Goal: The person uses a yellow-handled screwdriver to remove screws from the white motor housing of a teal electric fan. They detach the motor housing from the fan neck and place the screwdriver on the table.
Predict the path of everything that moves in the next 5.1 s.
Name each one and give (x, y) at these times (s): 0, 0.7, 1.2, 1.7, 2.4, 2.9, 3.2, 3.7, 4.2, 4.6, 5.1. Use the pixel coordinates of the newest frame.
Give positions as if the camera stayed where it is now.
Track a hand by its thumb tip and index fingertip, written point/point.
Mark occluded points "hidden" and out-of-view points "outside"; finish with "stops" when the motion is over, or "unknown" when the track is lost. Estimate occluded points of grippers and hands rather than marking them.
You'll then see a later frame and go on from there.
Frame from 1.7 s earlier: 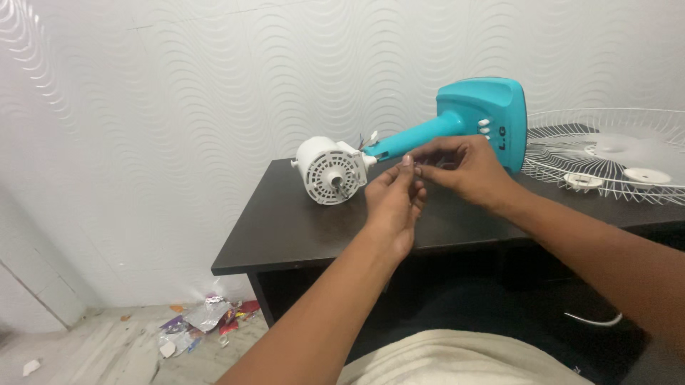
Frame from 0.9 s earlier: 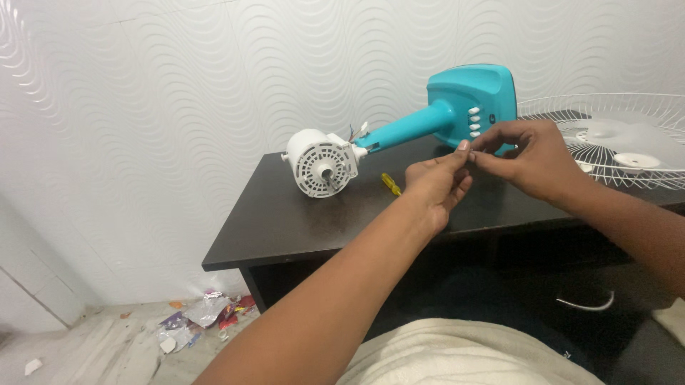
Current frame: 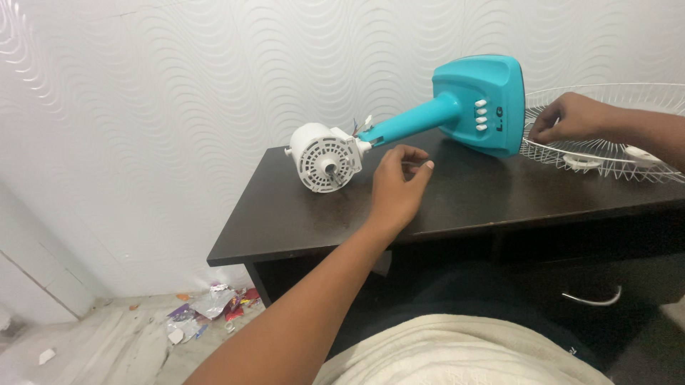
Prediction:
teal fan stand: (449, 107) (449, 107) (449, 107) (449, 107) (449, 107) (432, 112) (441, 110) (439, 109) (446, 126) (443, 125) (437, 121)
white motor housing: (324, 158) (324, 158) (324, 158) (324, 158) (319, 159) (307, 154) (305, 151) (303, 151) (292, 157) (300, 164) (300, 164)
yellow-handled screwdriver: (396, 182) (396, 182) (396, 182) (394, 184) (428, 137) (446, 133) (469, 106) (509, 59) (482, 13) stops
left hand: (429, 165)/(423, 158) (425, 163)/(419, 157) (423, 172)/(417, 162) (357, 200)/(339, 130) (341, 169)/(331, 136) (322, 147)/(311, 118) (318, 146)/(308, 119) (316, 145)/(309, 121) (298, 91)/(295, 106) (314, 92)/(291, 59) (352, 141)/(344, 131)
right hand: (535, 140)/(536, 138) (539, 145)/(535, 141) (514, 87)/(512, 82) (412, 193)/(392, 192) (426, 139)/(432, 142) (431, 137)/(438, 120) (473, 140)/(517, 86) (474, 93)/(511, 62) (455, 44)/(479, 18) (455, 45)/(480, 20) (447, 46)/(472, 21)

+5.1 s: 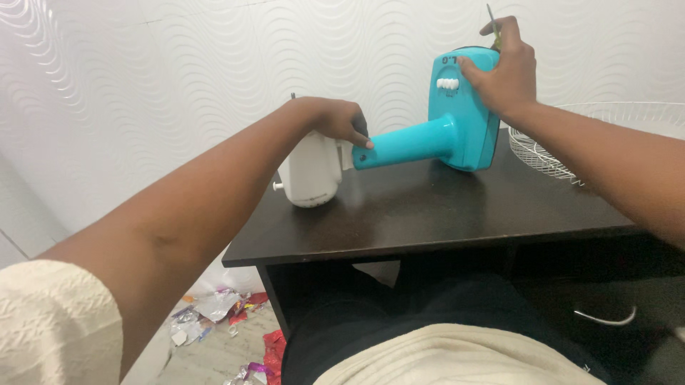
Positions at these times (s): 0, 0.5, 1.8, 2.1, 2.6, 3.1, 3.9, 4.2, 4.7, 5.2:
yellow-handled screwdriver: (497, 34) hidden (399, 167) (401, 169) (396, 168) (397, 170) (400, 172) (395, 170) (399, 171) (402, 171)
right hand: (463, 61)/(488, 38) (459, 69)/(456, 26) (388, 168)/(390, 159) (386, 161)/(400, 179) (382, 168)/(399, 180) (398, 180)/(383, 165) (384, 170)/(395, 168) (384, 173)/(392, 160) (386, 169)/(393, 165) (387, 168)/(395, 167)

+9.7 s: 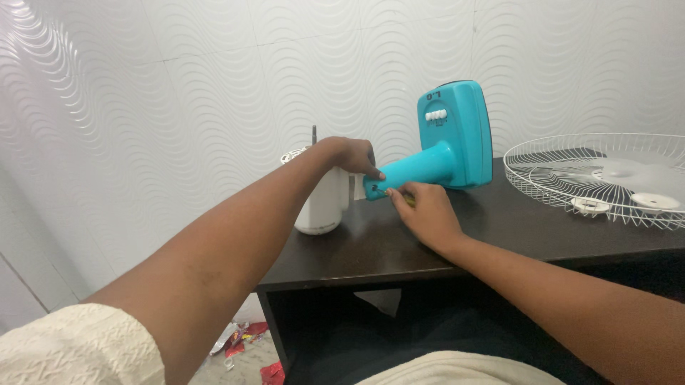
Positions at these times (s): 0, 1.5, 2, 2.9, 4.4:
yellow-handled screwdriver: (407, 199) (399, 198) (399, 198) (398, 203) (393, 202)
left hand: (380, 182)/(366, 170) (380, 182)/(366, 169) (381, 181)/(367, 170) (377, 186)/(367, 174) (357, 173)/(372, 180)
right hand: (388, 195)/(394, 197) (388, 200)/(390, 190) (388, 197)/(395, 195) (391, 208)/(392, 195) (395, 209)/(397, 205)

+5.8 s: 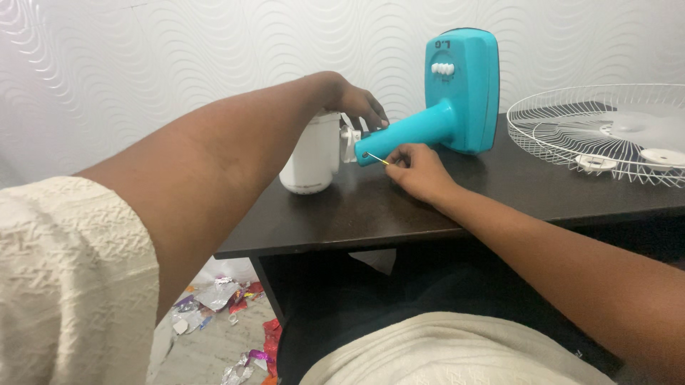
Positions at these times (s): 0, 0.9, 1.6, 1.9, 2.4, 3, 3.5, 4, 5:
teal fan stand: (444, 118) (442, 117) (448, 117) (443, 132) (446, 123) (449, 126) (444, 117) (448, 118) (452, 119)
yellow-handled screwdriver: (386, 164) (386, 163) (387, 117) (375, 127) (374, 115) (379, 114) (384, 151) (386, 152) (388, 156)
left hand: (386, 129)/(383, 125) (391, 144)/(380, 131) (363, 100)/(362, 89) (370, 165)/(366, 165) (384, 162)/(383, 148) (383, 163)/(381, 149) (380, 160)/(383, 148) (377, 167)/(377, 148) (375, 166)/(380, 150)
right hand: (389, 169)/(391, 166) (390, 169)/(389, 165) (377, 152)/(372, 106) (383, 156)/(362, 128) (379, 147)/(366, 129) (380, 144)/(365, 124) (375, 158)/(371, 135) (375, 158)/(376, 149) (382, 167)/(378, 150)

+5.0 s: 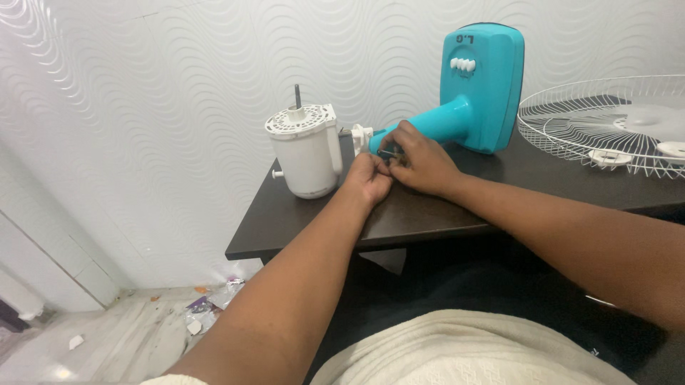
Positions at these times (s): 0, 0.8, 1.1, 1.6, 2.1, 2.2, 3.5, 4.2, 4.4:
teal fan stand: (460, 117) (466, 116) (468, 116) (464, 107) (462, 127) (462, 128) stops
yellow-handled screwdriver: (396, 155) (403, 153) (403, 154) (385, 113) (382, 114) (384, 113) (382, 114) (384, 117) (373, 122)
left hand: (383, 165)/(388, 150) (381, 164)/(384, 147) (381, 165)/(383, 145) (382, 165)/(383, 146) (380, 160)/(387, 145) (381, 160)/(388, 148) (310, 53)/(306, 55) (325, 94)/(320, 97) (326, 94)/(321, 97)
right hand: (390, 166)/(386, 149) (403, 156)/(393, 119) (401, 156)/(392, 122) (387, 121)/(386, 116) (386, 136)/(383, 131) (386, 138)/(384, 133) (390, 133)/(377, 133) (389, 134)/(385, 133) (375, 129)/(378, 129)

